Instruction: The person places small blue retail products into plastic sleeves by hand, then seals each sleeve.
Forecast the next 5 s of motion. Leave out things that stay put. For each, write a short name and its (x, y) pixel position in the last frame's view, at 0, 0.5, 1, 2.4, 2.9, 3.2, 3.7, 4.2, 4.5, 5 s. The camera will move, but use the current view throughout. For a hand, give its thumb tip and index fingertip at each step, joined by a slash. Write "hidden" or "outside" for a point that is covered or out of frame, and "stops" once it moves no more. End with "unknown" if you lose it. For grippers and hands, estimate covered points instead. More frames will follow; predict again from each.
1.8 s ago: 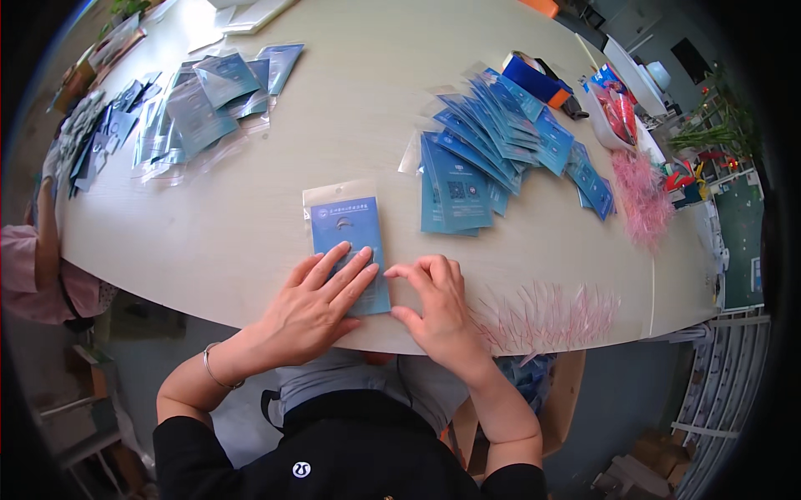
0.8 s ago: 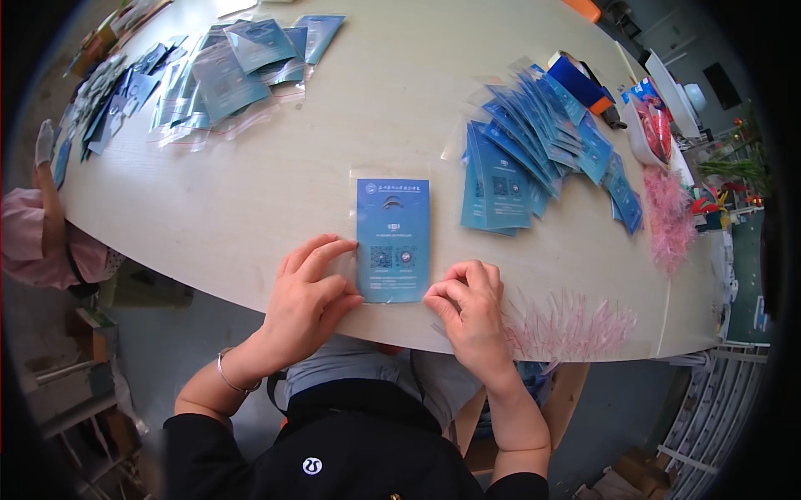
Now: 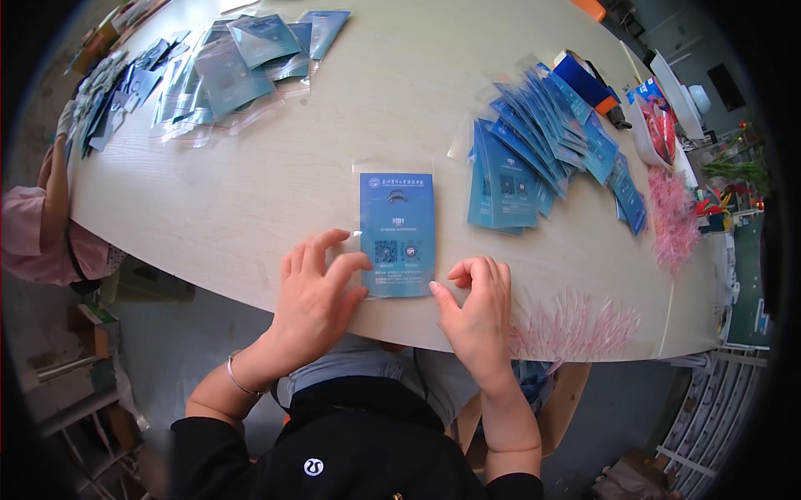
blue card in clear sleeve: (398, 235) (457, 191) (475, 183) stops
blue card in clear sleeve: hidden (235, 77) (385, 127) hidden (379, 230) (374, 233) (372, 238) (380, 238) stops
thin red and clear peel strip: hidden hidden (318, 164) (595, 340) hidden hidden hidden hidden hidden hidden
left hand: (355, 294)/(358, 277) (342, 143)/(354, 111) (405, 219)/(387, 164) unknown
right hand: (433, 290)/(442, 285) (433, 276)/(467, 234) (448, 265)/(486, 225) (588, 344)/(588, 345) (570, 310)/(584, 295) (423, 287)/(423, 264) (421, 295)/(425, 292) (418, 296)/(424, 291) (416, 296)/(425, 293) (426, 287)/(433, 273)

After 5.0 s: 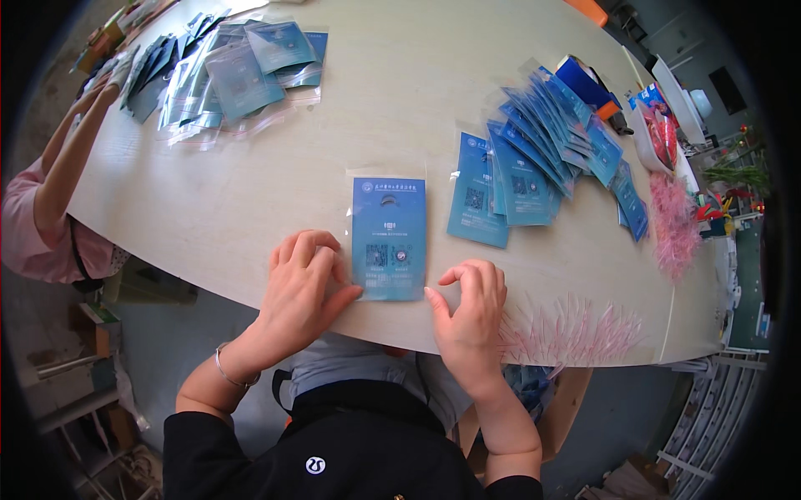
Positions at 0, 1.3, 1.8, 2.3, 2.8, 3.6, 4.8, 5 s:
blue card in clear sleeve: (389, 239) (466, 221) stops
blue card in clear sleeve: (280, 47) (369, 161) (390, 175) (396, 238) (401, 234) (395, 229) (389, 252) (393, 254)
blue card in clear sleeve: (243, 82) (351, 192) (331, 159) (305, 162) stops
thin red and clear peel strip: hidden hidden (358, 232) (415, 308) (408, 306) (550, 347) hidden hidden
left hand: (349, 289)/(339, 277) (376, 312)/(364, 244) (345, 279)/(348, 232) (387, 293)/(416, 251) (385, 297)/(416, 248) (365, 286)/(396, 237) (372, 323)/(390, 287) (365, 339)/(370, 308)
right hand: (432, 293)/(440, 278) (408, 268)/(400, 235) (400, 291)/(389, 258) (460, 330)/(442, 309) (446, 309)/(450, 305) (557, 346)/(560, 346) (428, 317)/(432, 310) (430, 313)/(435, 307)

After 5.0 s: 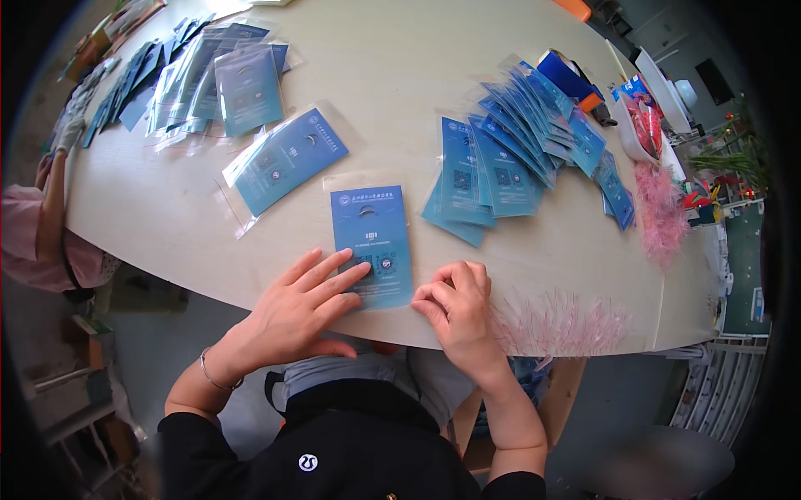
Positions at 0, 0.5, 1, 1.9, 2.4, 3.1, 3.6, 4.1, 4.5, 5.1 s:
blue card in clear sleeve: (373, 247) (373, 248) (369, 245) (439, 195) stops
blue card in clear sleeve: (287, 161) (287, 161) (287, 161) (380, 232) (373, 237) (362, 229) (372, 247) (361, 263) (365, 264) (379, 258)
thin red and clear peel strip: (232, 207) (232, 207) (232, 207) (330, 277) (392, 315) (614, 341) hidden hidden hidden hidden
left hand: (352, 335)/(355, 304) (345, 309)/(333, 306) (345, 306)/(347, 292) (357, 310)/(362, 272) (369, 302)/(407, 256) (342, 289)/(381, 244) (359, 313)/(390, 268) (352, 319)/(390, 279) (337, 341)/(335, 318) (338, 327)/(330, 321)
right hand: (415, 306)/(420, 300) (414, 302)/(422, 298) (417, 290)/(429, 285) (378, 296)/(381, 252) (427, 302)/(426, 291) (578, 347)/(578, 346) (587, 321)/(600, 309) (402, 331)/(395, 322) (407, 323)/(415, 318) (409, 330)/(416, 324)

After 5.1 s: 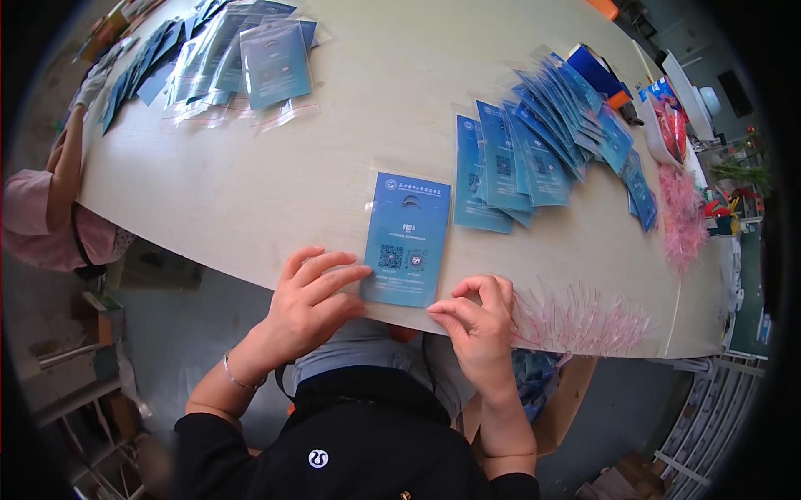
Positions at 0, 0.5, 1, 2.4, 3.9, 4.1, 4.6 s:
blue card in clear sleeve: (407, 239) (406, 239) (422, 235) (404, 243) (465, 199) stops
blue card in clear sleeve: (275, 64) (275, 64) (275, 64) (275, 64) (370, 179) (385, 196) (370, 191)
thin red and clear peel strip: hidden hidden hidden hidden (383, 257) (398, 274) (391, 299)
left hand: (358, 310)/(350, 303) (367, 305)/(350, 290) (361, 295)/(367, 285) (355, 303)/(347, 301) (379, 301)/(398, 255) (382, 261)/(411, 220) (368, 263)/(406, 219)
right hand: (431, 316)/(439, 311) (433, 306)/(441, 303) (437, 307)/(446, 301) (426, 310)/(439, 308) (412, 295)/(404, 262) (431, 305)/(428, 282) (392, 319)/(399, 318)

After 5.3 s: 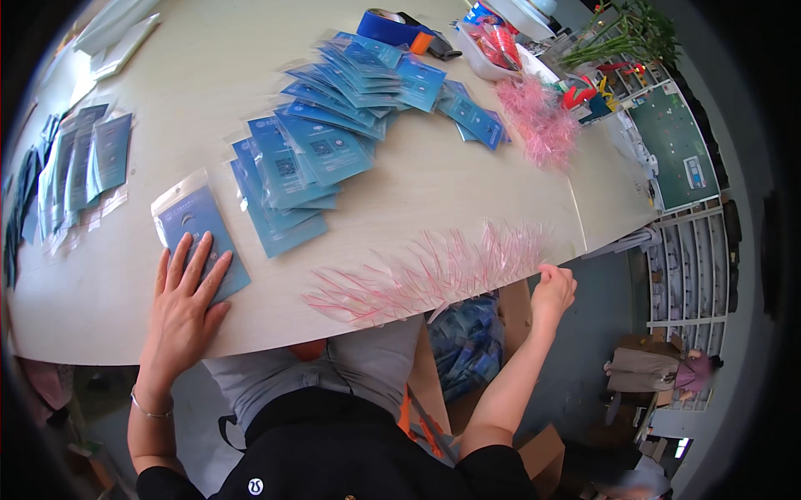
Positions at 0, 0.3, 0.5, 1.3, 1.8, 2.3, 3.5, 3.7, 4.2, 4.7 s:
blue card in clear sleeve: (203, 245) (221, 270) (216, 288) (215, 279) (213, 277) (213, 266) (244, 228) stops
blue card in clear sleeve: (109, 155) (109, 155) (109, 155) (109, 155) (109, 155) (109, 155) (206, 253) stops
thin red and clear peel strip: hidden hidden hidden hidden hidden hidden (251, 319) (251, 319) (354, 348) (530, 258)
left hand: (220, 306)/(225, 254) (246, 335)/(248, 276) (253, 351)/(254, 291) (235, 345)/(222, 342) (228, 339)/(221, 334) (229, 331)/(239, 298) (233, 309)/(243, 269) (234, 307)/(244, 269) (218, 309)/(229, 269) (214, 308)/(224, 268)
right hand: (543, 271)/(544, 268) (400, 300)/(398, 277) (301, 329)/(279, 317) (287, 322)/(292, 313) (286, 314)/(294, 309) (264, 339)/(266, 291) (286, 332)/(277, 315) (274, 316)/(273, 309) (373, 337)/(381, 336) (533, 270)/(535, 271)

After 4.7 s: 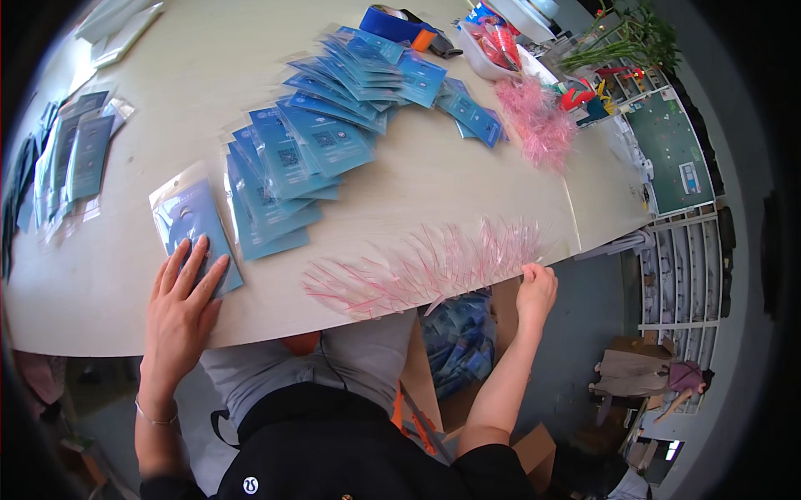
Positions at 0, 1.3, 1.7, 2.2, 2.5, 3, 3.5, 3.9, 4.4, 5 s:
blue card in clear sleeve: (199, 239) (214, 267) (212, 269) (212, 266) (208, 256) (245, 203) (233, 200) stops
blue card in clear sleeve: (88, 159) (88, 159) (88, 159) (88, 159) (88, 159) (104, 184) (185, 257) (195, 255) (200, 243) (192, 247)
thin red and clear peel strip: hidden hidden hidden hidden hidden hidden (238, 326) (252, 316) (266, 395) (523, 261)
left hand: (208, 301)/(220, 259) (225, 343)/(211, 336) (222, 337)/(209, 336) (215, 330)/(211, 328) (209, 326)/(231, 299) (157, 253)/(124, 217) (216, 322)/(221, 279) (236, 306)/(242, 262) (220, 303)/(225, 259) (210, 305)/(215, 256)
right hand: (527, 268)/(529, 269) (279, 313)/(284, 306) (279, 311)/(285, 305) (279, 309)/(287, 304) (262, 322)/(255, 288) (274, 269)/(300, 225) (268, 343)/(249, 320) (276, 317)/(270, 304) (305, 382)/(313, 375) (529, 275)/(528, 271)

